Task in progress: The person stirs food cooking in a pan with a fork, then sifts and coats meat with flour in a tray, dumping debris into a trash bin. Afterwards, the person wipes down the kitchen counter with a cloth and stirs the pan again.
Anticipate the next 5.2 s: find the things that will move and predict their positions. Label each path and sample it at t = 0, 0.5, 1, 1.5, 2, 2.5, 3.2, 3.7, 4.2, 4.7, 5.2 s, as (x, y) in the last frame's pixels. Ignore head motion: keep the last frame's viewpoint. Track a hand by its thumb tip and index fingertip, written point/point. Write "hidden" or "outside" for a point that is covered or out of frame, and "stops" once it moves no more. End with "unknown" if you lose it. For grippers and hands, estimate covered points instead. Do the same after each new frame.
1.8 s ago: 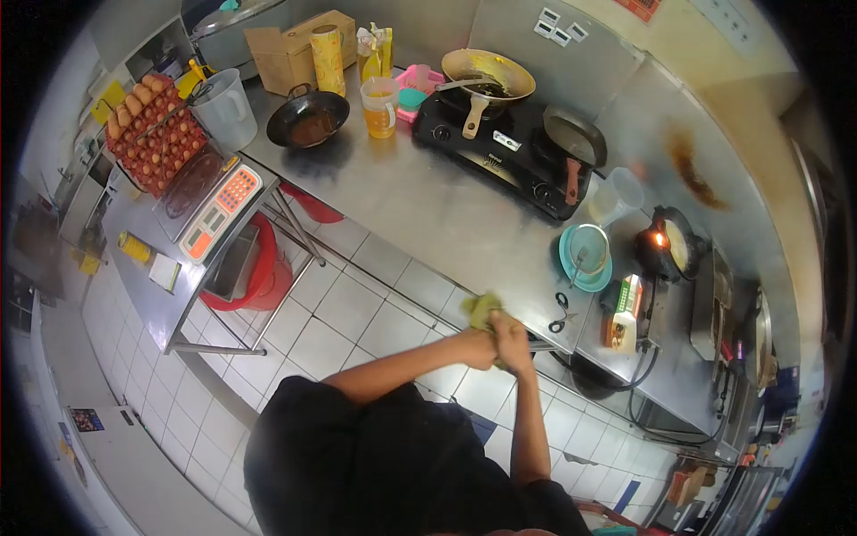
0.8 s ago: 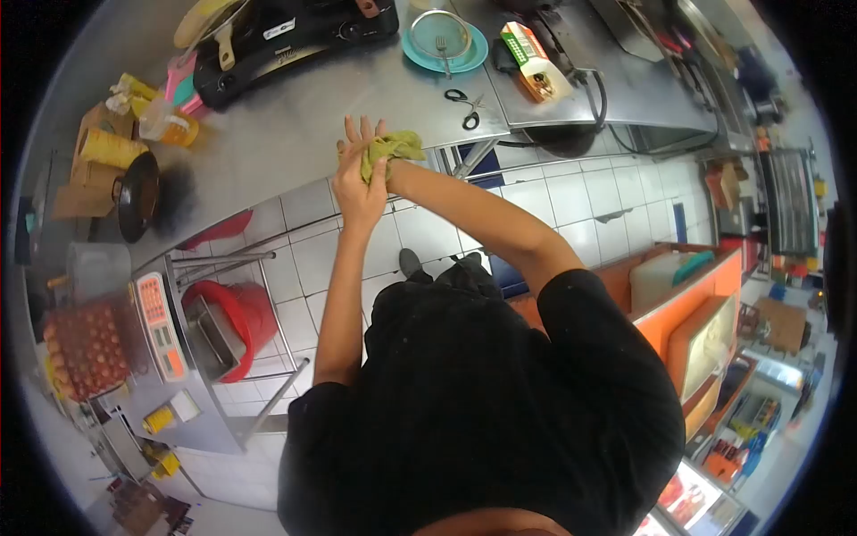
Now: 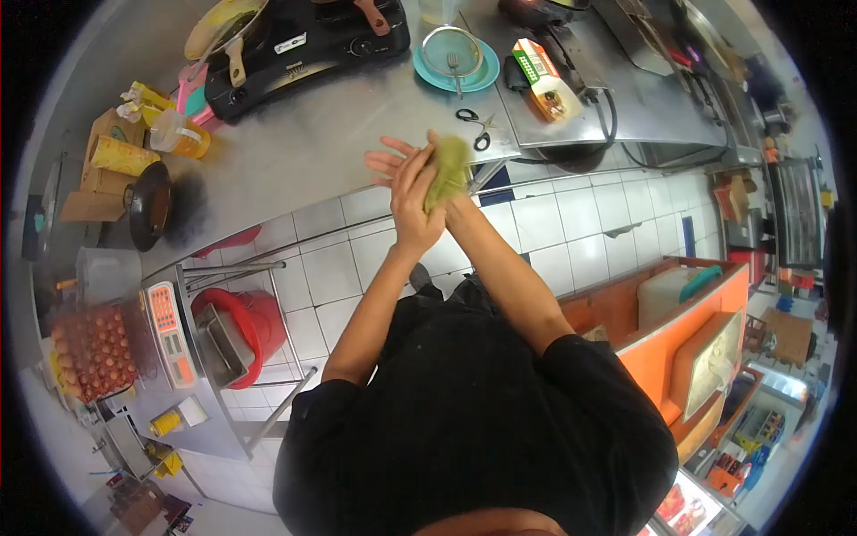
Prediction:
green cleaning cloth: (449, 170) (419, 188) (309, 155) stops
metal fork: (455, 72) (455, 72) (455, 72) (455, 72) (455, 72) (455, 72) (455, 72) (454, 73) (442, 78) outside outside
left hand: (441, 186)/(437, 159) (432, 186)/(427, 166) (356, 149)/(353, 133) (367, 250)/(374, 263) (379, 302)/(381, 301) (382, 282)/(384, 283) (466, 211)/(462, 216) (472, 88)/(449, 83) (449, 82)/(452, 91) outside outside
right hand: (425, 133)/(384, 138) (398, 166)/(366, 167) (432, 195)/(387, 207) (496, 268)/(503, 271) (498, 291)/(501, 298) (503, 269)/(505, 269) (531, 297)/(528, 299) (587, 269)/(583, 272) (591, 250)/(586, 251) (606, 221)/(601, 224) (592, 253)/(588, 254)

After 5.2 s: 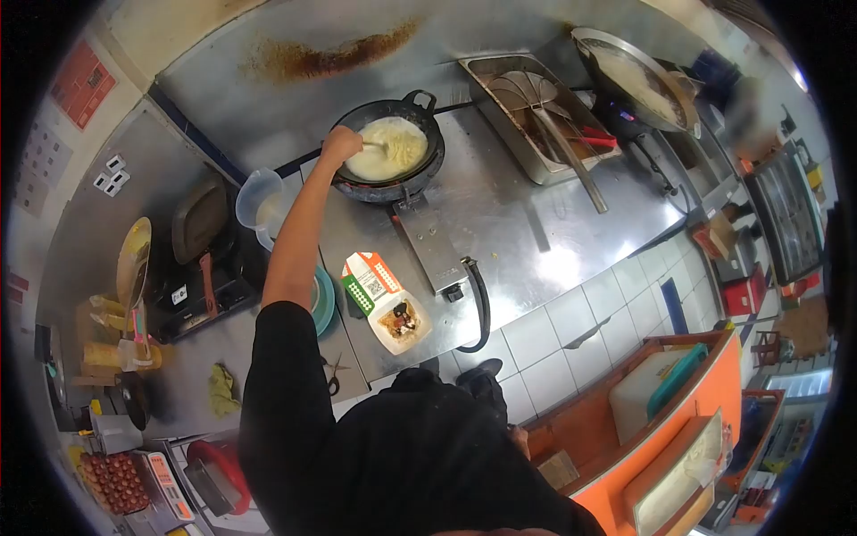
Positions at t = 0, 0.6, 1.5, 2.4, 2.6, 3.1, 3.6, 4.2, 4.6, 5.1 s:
metal fork: (376, 145) (371, 139) (372, 174) (298, 330) (309, 311) hidden hidden hidden hidden hidden
left hand: (357, 145)/(351, 144) (351, 143)/(345, 144) (352, 209)/(350, 206) (314, 339)/(312, 344) (318, 326)/(312, 329) (624, 341)/(621, 338) (672, 374)/(669, 369) (705, 331)/(703, 326) (719, 354)/(719, 350) (717, 383)/(716, 380)
right hand: (507, 423)/(506, 422) (515, 405)/(511, 403) (508, 376)/(507, 375) (514, 377)/(511, 378) (536, 391)/(533, 396) (570, 411)/(565, 410) (607, 414)/(607, 410) (683, 371)/(682, 369) (705, 402)/(703, 398) (728, 418)/(725, 418)

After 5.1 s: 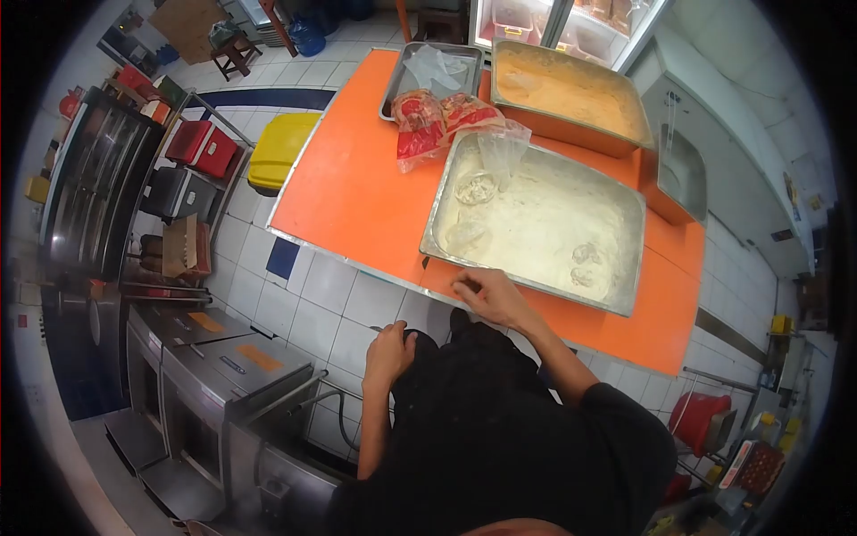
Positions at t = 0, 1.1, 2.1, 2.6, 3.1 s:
left hand: (413, 334)/(403, 326) (405, 177)/(418, 162) (515, 531)/(516, 533) (587, 509)/(584, 507) (624, 511)/(624, 510)
right hand: (460, 287)/(458, 283) (502, 170)/(502, 128) (533, 465)/(533, 459) (530, 469)/(524, 466) (519, 467)/(518, 465)

